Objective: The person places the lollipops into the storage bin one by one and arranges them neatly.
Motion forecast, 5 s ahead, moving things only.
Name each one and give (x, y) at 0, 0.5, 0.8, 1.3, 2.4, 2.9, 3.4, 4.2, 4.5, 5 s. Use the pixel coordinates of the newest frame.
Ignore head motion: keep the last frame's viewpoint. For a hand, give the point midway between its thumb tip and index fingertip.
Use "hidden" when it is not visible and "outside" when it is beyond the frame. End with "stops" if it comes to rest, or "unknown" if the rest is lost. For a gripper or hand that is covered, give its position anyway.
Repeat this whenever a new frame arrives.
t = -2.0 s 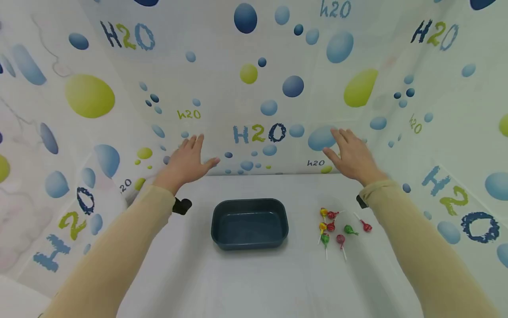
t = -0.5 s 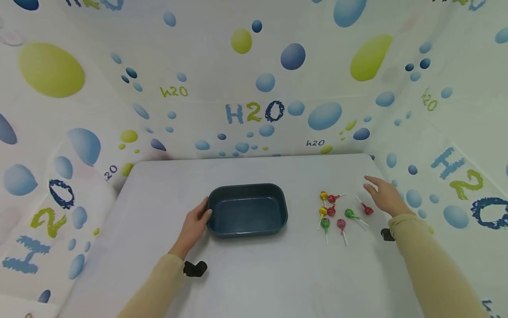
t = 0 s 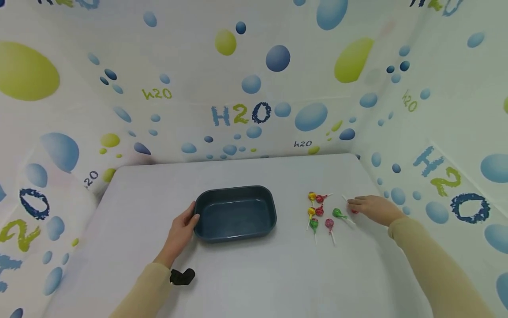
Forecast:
red lollipop: (354, 211) (353, 211) (353, 210) (353, 190) (274, 179) (227, 198) (213, 213) (209, 213) (206, 213) (209, 209)
right hand: (349, 213) (346, 214) (346, 212) (345, 191) (268, 178) (221, 197) (206, 210) (201, 208) (200, 207) (219, 196)

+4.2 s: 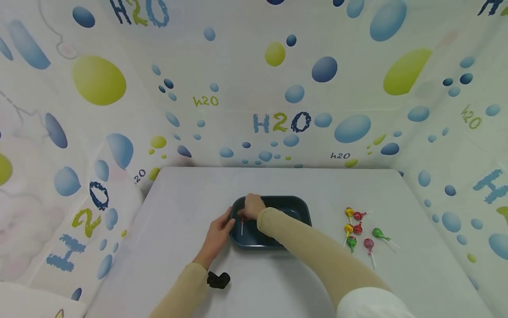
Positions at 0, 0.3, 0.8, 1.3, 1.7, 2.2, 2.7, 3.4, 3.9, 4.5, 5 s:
green lollipop: (378, 233) (378, 233) (378, 233) (378, 233) (378, 233) (379, 231) (381, 231) (333, 196) (271, 206) (253, 218) (250, 219)
right hand: (236, 212) (235, 212) (256, 202) (372, 194) (379, 222) (370, 228) (371, 227) (325, 193) (263, 203) (244, 216) (243, 215)

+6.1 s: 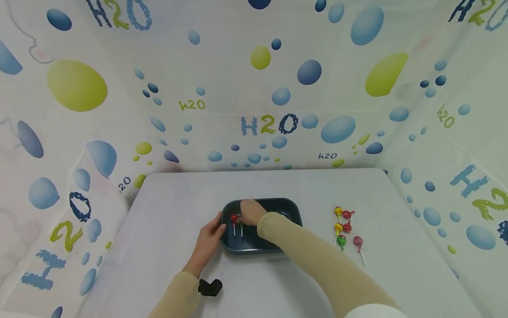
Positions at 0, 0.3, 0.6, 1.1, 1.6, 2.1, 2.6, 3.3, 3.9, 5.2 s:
pink lollipop: (357, 241) (357, 241) (357, 241) (357, 241) (357, 241) (357, 241) (357, 241) (357, 241) (361, 237) (254, 214)
right hand: (233, 218) (235, 221) (235, 222) (235, 221) (236, 223) (237, 222) (312, 170) (358, 234) (352, 233) (246, 215)

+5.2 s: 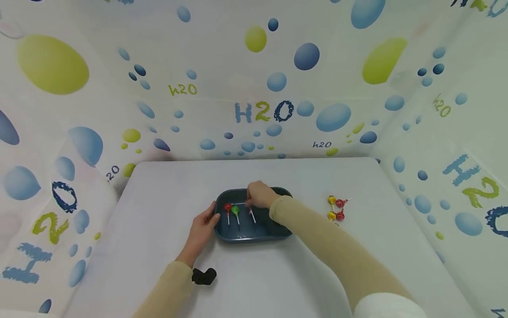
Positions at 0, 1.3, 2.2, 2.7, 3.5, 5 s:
red lollipop: (340, 216) (340, 216) (340, 216) (340, 216) (351, 215) (338, 182)
right hand: (241, 205) (237, 209) (290, 172) (336, 186) (344, 214) (330, 183)

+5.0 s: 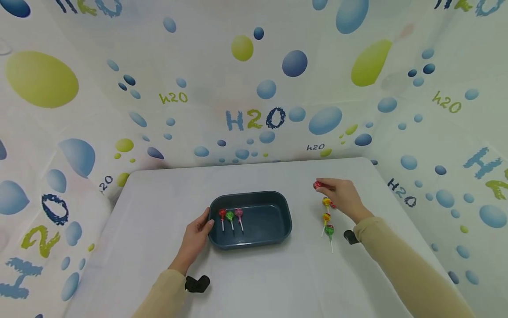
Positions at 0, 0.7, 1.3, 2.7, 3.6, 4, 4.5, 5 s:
red lollipop: (317, 185) (254, 202) (247, 215) stops
red lollipop: (333, 205) (333, 205) (333, 205) (333, 205) (333, 205) (333, 205) (336, 208) (340, 188)
right hand: (310, 186) (248, 201) (240, 210) (245, 209) (346, 196) (333, 207) (330, 210) (335, 191)

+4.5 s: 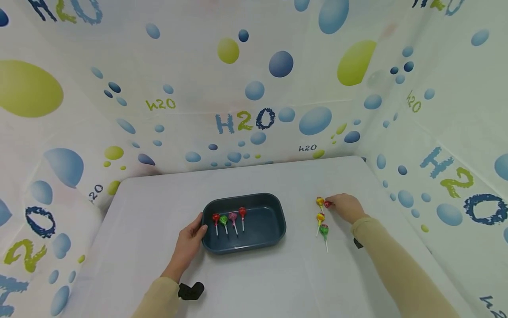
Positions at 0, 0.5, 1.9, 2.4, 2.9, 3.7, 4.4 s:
red lollipop: (328, 204) (331, 185) (256, 219) (253, 223) (251, 223) (252, 221) (249, 220)
right hand: (321, 205) (325, 186) (247, 215) (244, 219) (242, 219) (244, 219) (247, 213)

